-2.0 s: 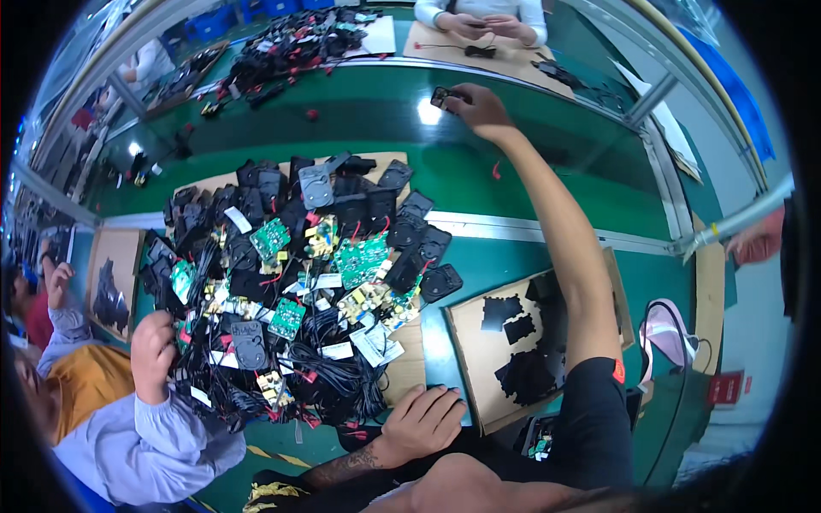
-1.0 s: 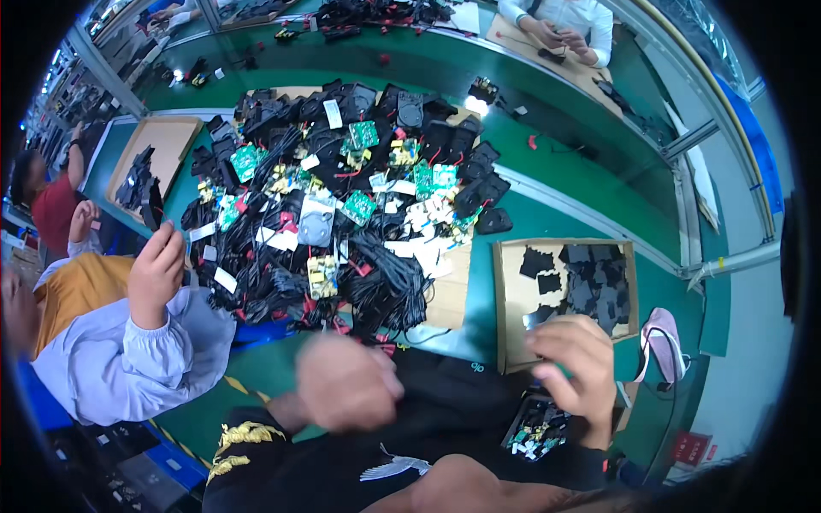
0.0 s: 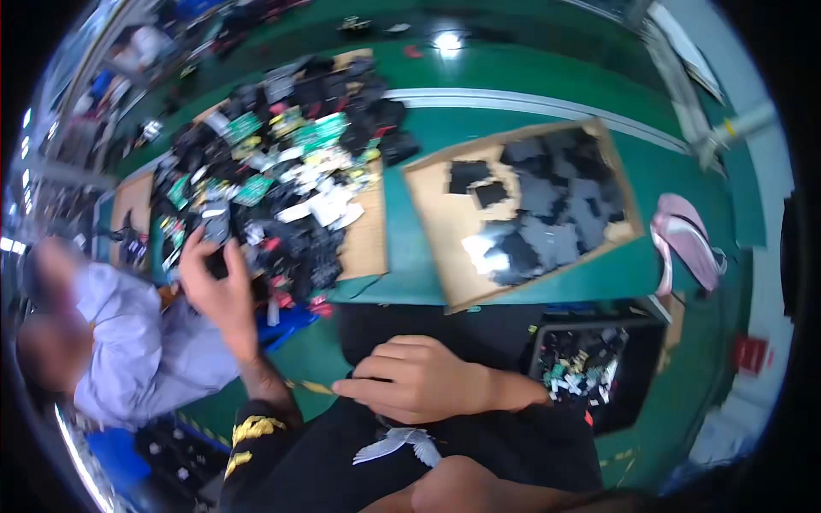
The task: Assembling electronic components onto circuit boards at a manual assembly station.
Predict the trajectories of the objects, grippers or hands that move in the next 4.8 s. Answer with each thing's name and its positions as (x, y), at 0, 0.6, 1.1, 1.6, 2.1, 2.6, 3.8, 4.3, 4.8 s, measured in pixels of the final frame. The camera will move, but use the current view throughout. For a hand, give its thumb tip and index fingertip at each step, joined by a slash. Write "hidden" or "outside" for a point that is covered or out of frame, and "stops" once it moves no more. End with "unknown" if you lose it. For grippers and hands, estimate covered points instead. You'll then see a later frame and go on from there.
black power adapter with circuit board and cable: (216, 226) (369, 372) (464, 339) (414, 339) (400, 371) (375, 243) (404, 276) (406, 273) (398, 293)
black insulating sheet: hidden hidden hidden hidden hidden (517, 246) (404, 299) (406, 287) (398, 308)
left hand: (233, 244)/(214, 246) (377, 392)/(318, 388) (286, 287)/(276, 267) (298, 309)/(322, 309) (351, 400)/(371, 393) (393, 251)/(387, 218) (423, 324)/(422, 250) (415, 301)/(428, 257) (400, 296)/(425, 287)
right hand: (370, 396)/(342, 383) (358, 372)/(341, 334) (491, 371)/(452, 316) (423, 395)/(406, 344) (415, 384)/(412, 335) (516, 258)/(530, 233) (426, 292)/(424, 279) (428, 287)/(420, 272) (427, 322)/(425, 262)

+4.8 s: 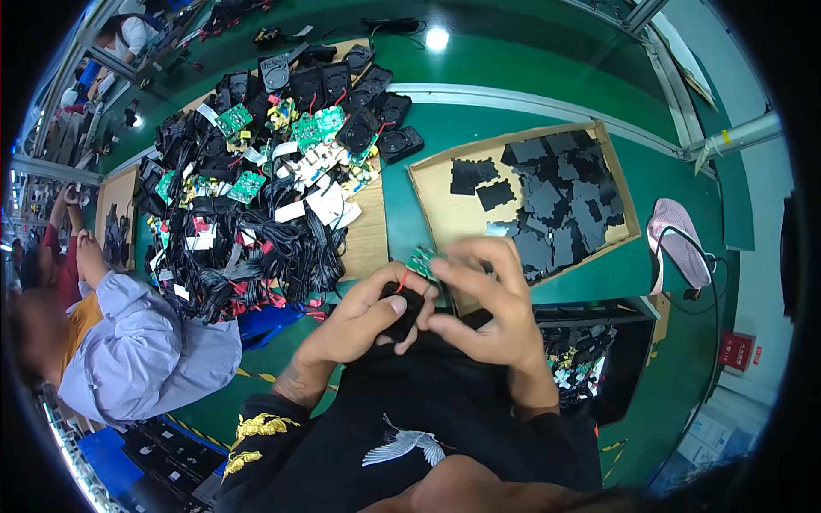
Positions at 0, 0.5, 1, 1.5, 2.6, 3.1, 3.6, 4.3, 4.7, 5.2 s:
black power adapter with circuit board and cable: (405, 298) (416, 330) (398, 343) (371, 322) (336, 344) (344, 345) (365, 333) (397, 299) (398, 300) (404, 311)
left hand: (405, 299)/(429, 289) (394, 338)/(408, 336) (365, 328)/(374, 310) (362, 306)/(367, 298) (349, 333)/(327, 316) (355, 339)/(336, 329) (378, 327)/(362, 311) (391, 304)/(396, 268) (390, 301)/(397, 264) (400, 305)/(398, 273)
right hand: (433, 326)/(435, 266) (426, 339)/(411, 320) (397, 359)/(388, 327) (379, 350)/(386, 309) (341, 354)/(337, 328) (351, 358)/(345, 325) (367, 347)/(369, 312) (393, 313)/(398, 281) (394, 311)/(398, 287) (401, 324)/(402, 299)

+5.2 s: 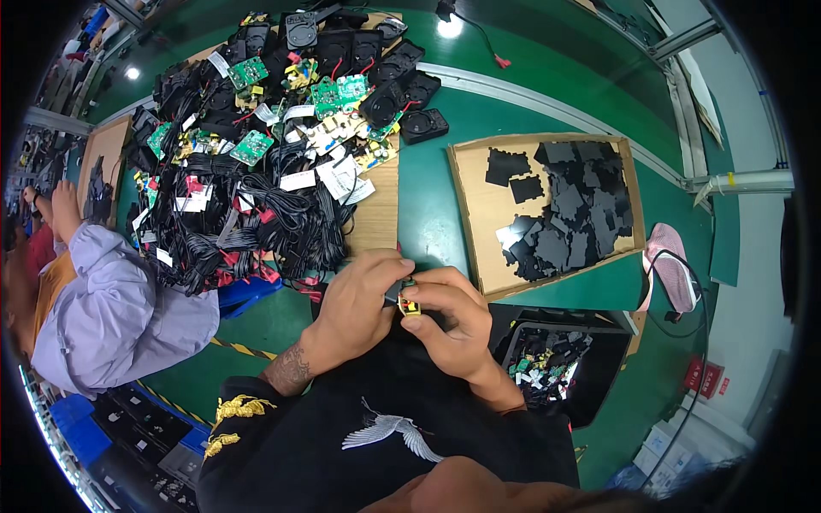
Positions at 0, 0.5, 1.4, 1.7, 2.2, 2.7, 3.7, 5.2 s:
black power adapter with circuit board and cable: (407, 301) (407, 300) (402, 293) (401, 295) (404, 300) (399, 294) (378, 307) (746, 307)
left hand: (399, 293)/(407, 262) (398, 291)/(402, 279) (411, 330)/(400, 263) (419, 326)/(405, 271) (425, 336)/(400, 274) (421, 326)/(396, 271) (412, 328)/(384, 289) (434, 292)/(438, 254)
right hand: (403, 315)/(407, 289) (404, 312)/(408, 278) (407, 310)/(415, 289) (407, 310)/(416, 295) (413, 312)/(414, 301) (408, 309)/(409, 295) (413, 338)/(390, 313) (732, 310)/(725, 307)

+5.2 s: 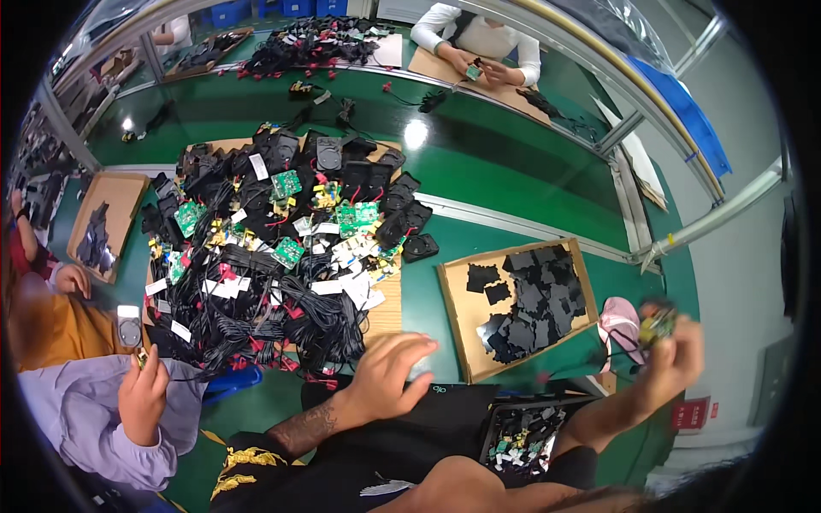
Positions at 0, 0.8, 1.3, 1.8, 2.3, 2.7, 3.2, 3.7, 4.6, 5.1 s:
black power adapter with circuit board and cable: (657, 326) (437, 138) (410, 132) (403, 125) stops
black power adapter with circuit board and cable: hidden hidden hidden hidden hidden (338, 238) (320, 333) (410, 400) (398, 356) (421, 314)
left hand: (429, 378)/(434, 348) (433, 369)/(436, 345) (432, 373)/(433, 349) (421, 382)/(423, 362) (383, 342)/(377, 343) (351, 257)/(340, 235) (310, 341)/(326, 273) (416, 422)/(408, 375) (368, 398)/(387, 361) (428, 325)/(425, 302)
right hand: (659, 334)/(658, 335) (442, 131)/(447, 140) (424, 121)/(432, 123) (489, 253)/(477, 209) (468, 415)/(470, 377) (452, 400)/(454, 380) (454, 396)/(452, 380) (420, 426)/(418, 390) (523, 327)/(528, 316) (528, 316)/(539, 319)

